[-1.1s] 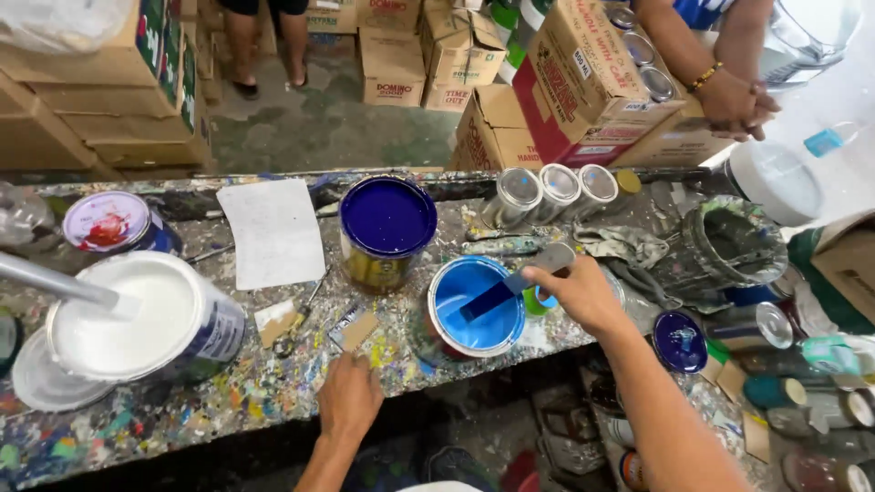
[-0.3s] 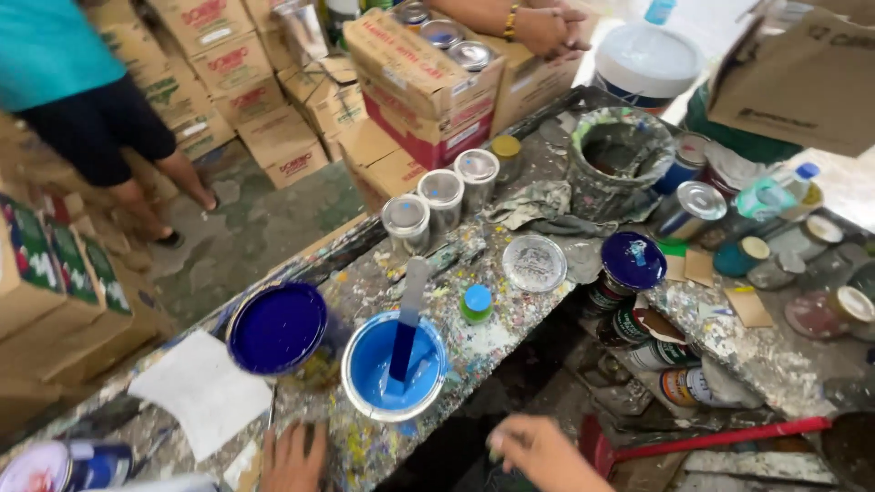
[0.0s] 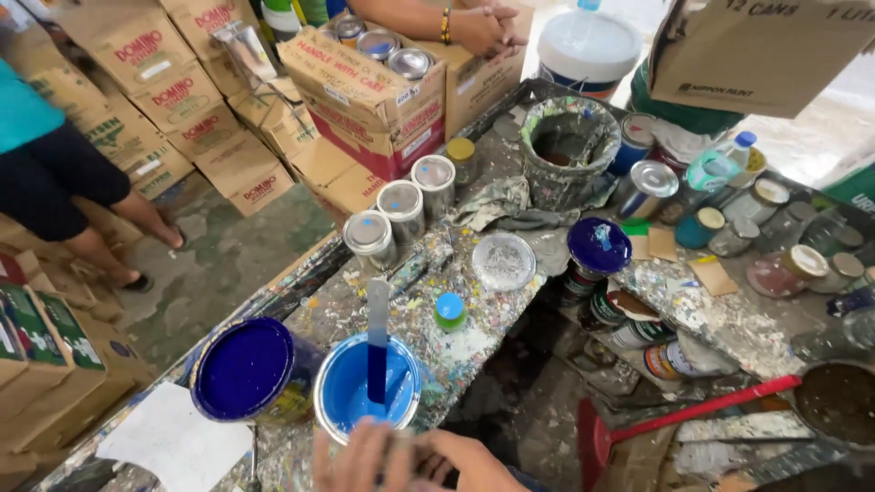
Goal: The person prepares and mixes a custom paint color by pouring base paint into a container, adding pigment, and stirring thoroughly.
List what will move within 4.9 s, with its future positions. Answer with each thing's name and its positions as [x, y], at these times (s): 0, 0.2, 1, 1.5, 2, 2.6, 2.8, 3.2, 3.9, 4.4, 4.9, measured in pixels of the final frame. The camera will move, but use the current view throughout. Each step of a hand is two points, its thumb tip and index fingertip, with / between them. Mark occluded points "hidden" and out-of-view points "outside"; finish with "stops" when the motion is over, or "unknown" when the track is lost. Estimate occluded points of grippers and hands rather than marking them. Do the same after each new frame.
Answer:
metal paint spatula: [377, 342] [377, 342] [357, 366] [341, 344] [262, 336] [284, 343] [302, 348] [254, 357] [269, 347] [262, 369] [296, 379]
small brown cardboard piece: [448, 413] [467, 406] [425, 355] [383, 332] [414, 361] [433, 335] [360, 322] [445, 357] [378, 362] [449, 347] [341, 363]
left hand: [419, 455]/[400, 436] [423, 391]/[408, 351] [352, 313]/[358, 292] [284, 262]/[314, 257] [141, 278]/[181, 271] [183, 280]/[221, 276] [197, 279]/[235, 276] [106, 319]/[148, 303] [142, 297]/[176, 285] [153, 312]/[176, 309] [228, 329]/[271, 305]
right hand: [409, 475]/[389, 441] [471, 415]/[462, 399] [432, 370]/[408, 368] [382, 352]/[354, 355] [415, 369]/[385, 379] [441, 343]/[403, 350] [375, 337]/[328, 352] [449, 364]/[422, 377] [375, 366]/[340, 385] [447, 351]/[427, 358] [357, 373]/[316, 384]

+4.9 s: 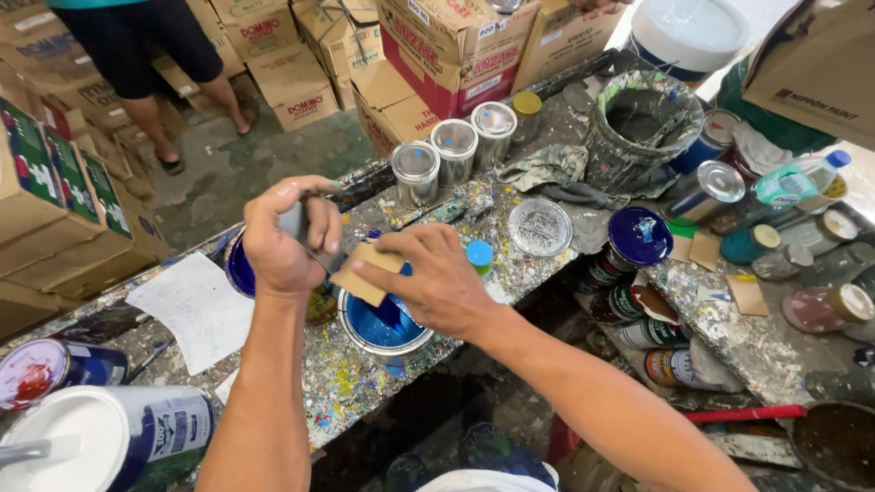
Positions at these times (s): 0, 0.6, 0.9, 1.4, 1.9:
metal paint spatula: [336, 265] [308, 249] [353, 270] [351, 283] [351, 283]
small brown cardboard piece: [366, 273] [434, 316] [449, 309] [437, 282] [424, 345]
left hand: [290, 193]/[333, 184] [217, 173]/[265, 171] [321, 208]/[350, 202] [350, 321]/[275, 278] [425, 355]/[342, 303]
right hand: [397, 274]/[357, 272] [449, 314]/[437, 309] [463, 318]/[451, 307] [458, 289]/[435, 277] [436, 343]/[432, 331]

